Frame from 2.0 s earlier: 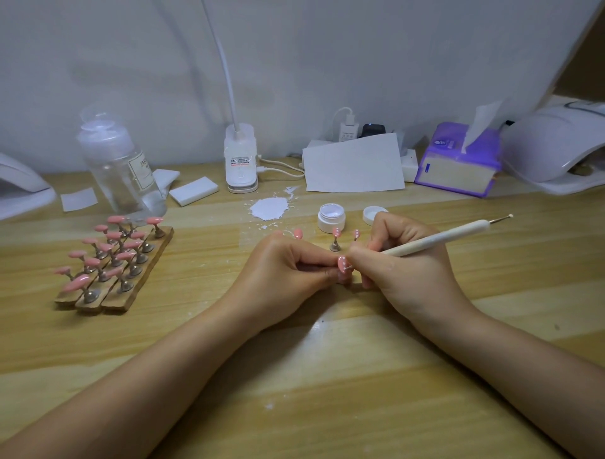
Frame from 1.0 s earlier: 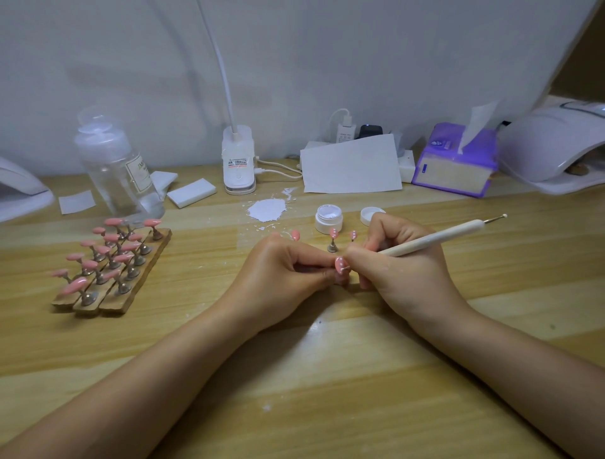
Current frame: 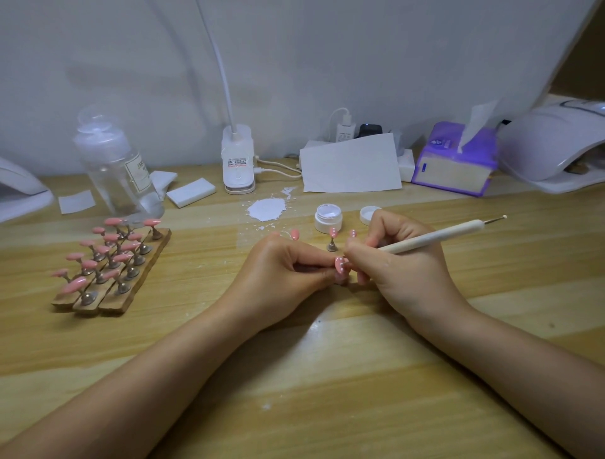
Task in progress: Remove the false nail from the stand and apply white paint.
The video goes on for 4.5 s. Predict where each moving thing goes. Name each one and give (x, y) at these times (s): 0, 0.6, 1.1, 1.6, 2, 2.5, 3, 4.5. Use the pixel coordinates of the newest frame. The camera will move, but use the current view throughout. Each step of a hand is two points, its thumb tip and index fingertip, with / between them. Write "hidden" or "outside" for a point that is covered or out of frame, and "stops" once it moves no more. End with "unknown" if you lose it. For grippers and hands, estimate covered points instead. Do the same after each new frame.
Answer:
white dotting tool: (425, 239) (456, 239) (450, 238) (450, 236) (451, 236) (456, 237) (429, 174) (443, 236)
pink false nail on metal holder: (339, 266) (310, 206) (315, 240) stops
pink false nail on metal holder: (294, 235) (294, 235) (294, 235) (294, 235) (297, 239) (336, 245) (345, 268) (341, 266)
left hand: (348, 269)/(359, 258) (320, 209)/(323, 185) (318, 236)/(321, 200) (312, 245)/(303, 219) (300, 243)/(299, 245) (337, 251)/(338, 252) (349, 270)/(353, 280) (353, 271)/(358, 269)
right hand: (339, 245)/(373, 254) (367, 200)/(402, 237) (362, 205)/(393, 238) (364, 204)/(395, 240) (363, 203)/(394, 241) (371, 198)/(401, 229) (365, 145)/(362, 184) (352, 203)/(376, 232)

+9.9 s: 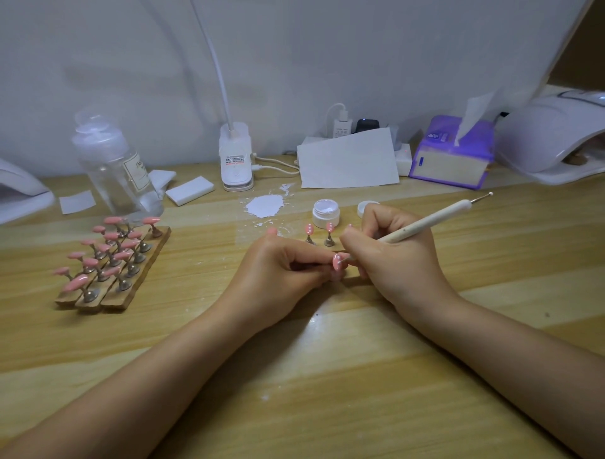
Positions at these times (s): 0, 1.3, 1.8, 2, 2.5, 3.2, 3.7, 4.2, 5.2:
white dotting tool: (417, 226) (417, 226) (416, 226) (420, 226) (416, 226) (427, 226) (427, 238) (417, 230) (414, 229)
pink false nail on metal holder: (337, 262) (337, 262) (338, 262) (338, 261) (338, 261) (338, 259) (330, 250) (332, 255) (332, 255)
left hand: (343, 265)/(361, 259) (342, 267)/(360, 261) (343, 265)/(361, 258) (343, 265)/(363, 256) (341, 264)/(360, 256) (347, 264)/(361, 261) (341, 265)/(344, 260) stops
right hand: (334, 231)/(371, 245) (334, 231)/(368, 245) (335, 231)/(371, 245) (337, 230)/(373, 241) (332, 230)/(368, 248) (335, 210)/(371, 238) (333, 231)/(365, 238) (337, 229)/(377, 238) (339, 238)/(374, 240)

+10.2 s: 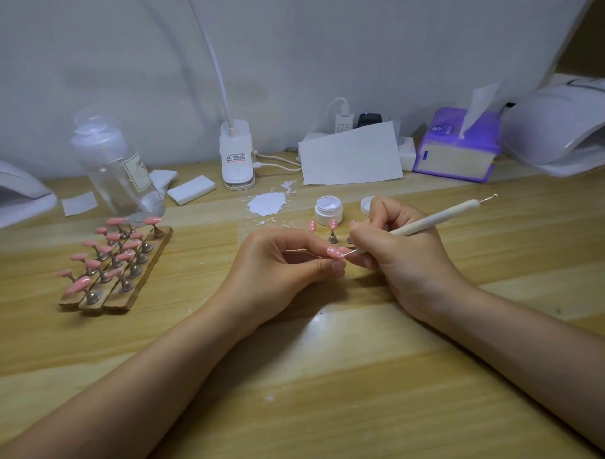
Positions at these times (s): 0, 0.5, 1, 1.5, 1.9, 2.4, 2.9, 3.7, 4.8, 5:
left hand: (349, 270)/(350, 263) (348, 270)/(349, 263) (347, 270)/(348, 263) (347, 269)/(349, 263) (345, 269)/(349, 264) (346, 268)/(350, 263) (349, 268)/(351, 262) (341, 261)/(353, 248) (341, 263)/(348, 252) (341, 263)/(348, 254)
right hand: (341, 227)/(382, 234) (341, 227)/(381, 234) (340, 230)/(379, 237) (341, 229)/(381, 237) (342, 230)/(379, 238) (341, 230)/(382, 237) (342, 227)/(383, 234) (330, 223)/(380, 243) (336, 234)/(375, 246) (334, 231)/(374, 245)

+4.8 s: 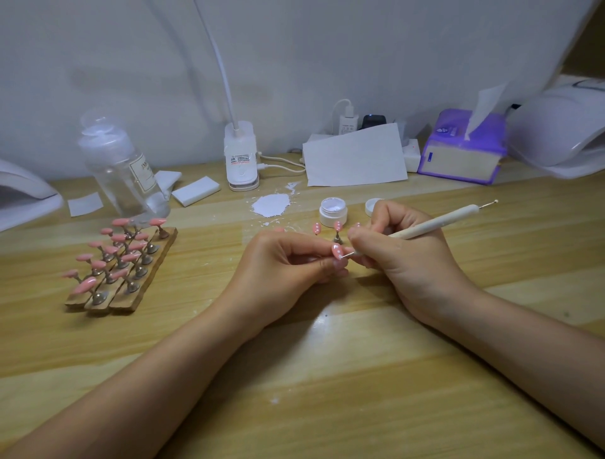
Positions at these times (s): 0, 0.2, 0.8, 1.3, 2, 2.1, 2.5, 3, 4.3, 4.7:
white dotting tool: (421, 228) (421, 228) (420, 229) (422, 228) (435, 222) (434, 221) (434, 221) (433, 222) (425, 186) (407, 150)
pink false nail on metal holder: (338, 252) (338, 252) (338, 252) (339, 252) (292, 210) (294, 221) (299, 231) stops
pink false nail on metal holder: (279, 229) (279, 229) (279, 229) (279, 229) (279, 229) (279, 229) (279, 229) (281, 237) (334, 248) (341, 255)
left hand: (346, 265)/(354, 255) (346, 265)/(353, 256) (347, 263)/(356, 255) (347, 263)/(356, 254) (299, 212)/(289, 167) (299, 220)/(292, 174) (310, 243)/(300, 191) (286, 241)/(288, 247) (338, 257)/(345, 255) (342, 262)/(353, 264)
right hand: (341, 236)/(381, 248) (339, 233)/(380, 247) (342, 236)/(382, 247) (341, 232)/(383, 244) (356, 197)/(393, 232) (355, 198)/(393, 235) (354, 201)/(390, 237) (356, 203)/(392, 233) (419, 183)/(384, 152) (393, 95)/(357, 163)

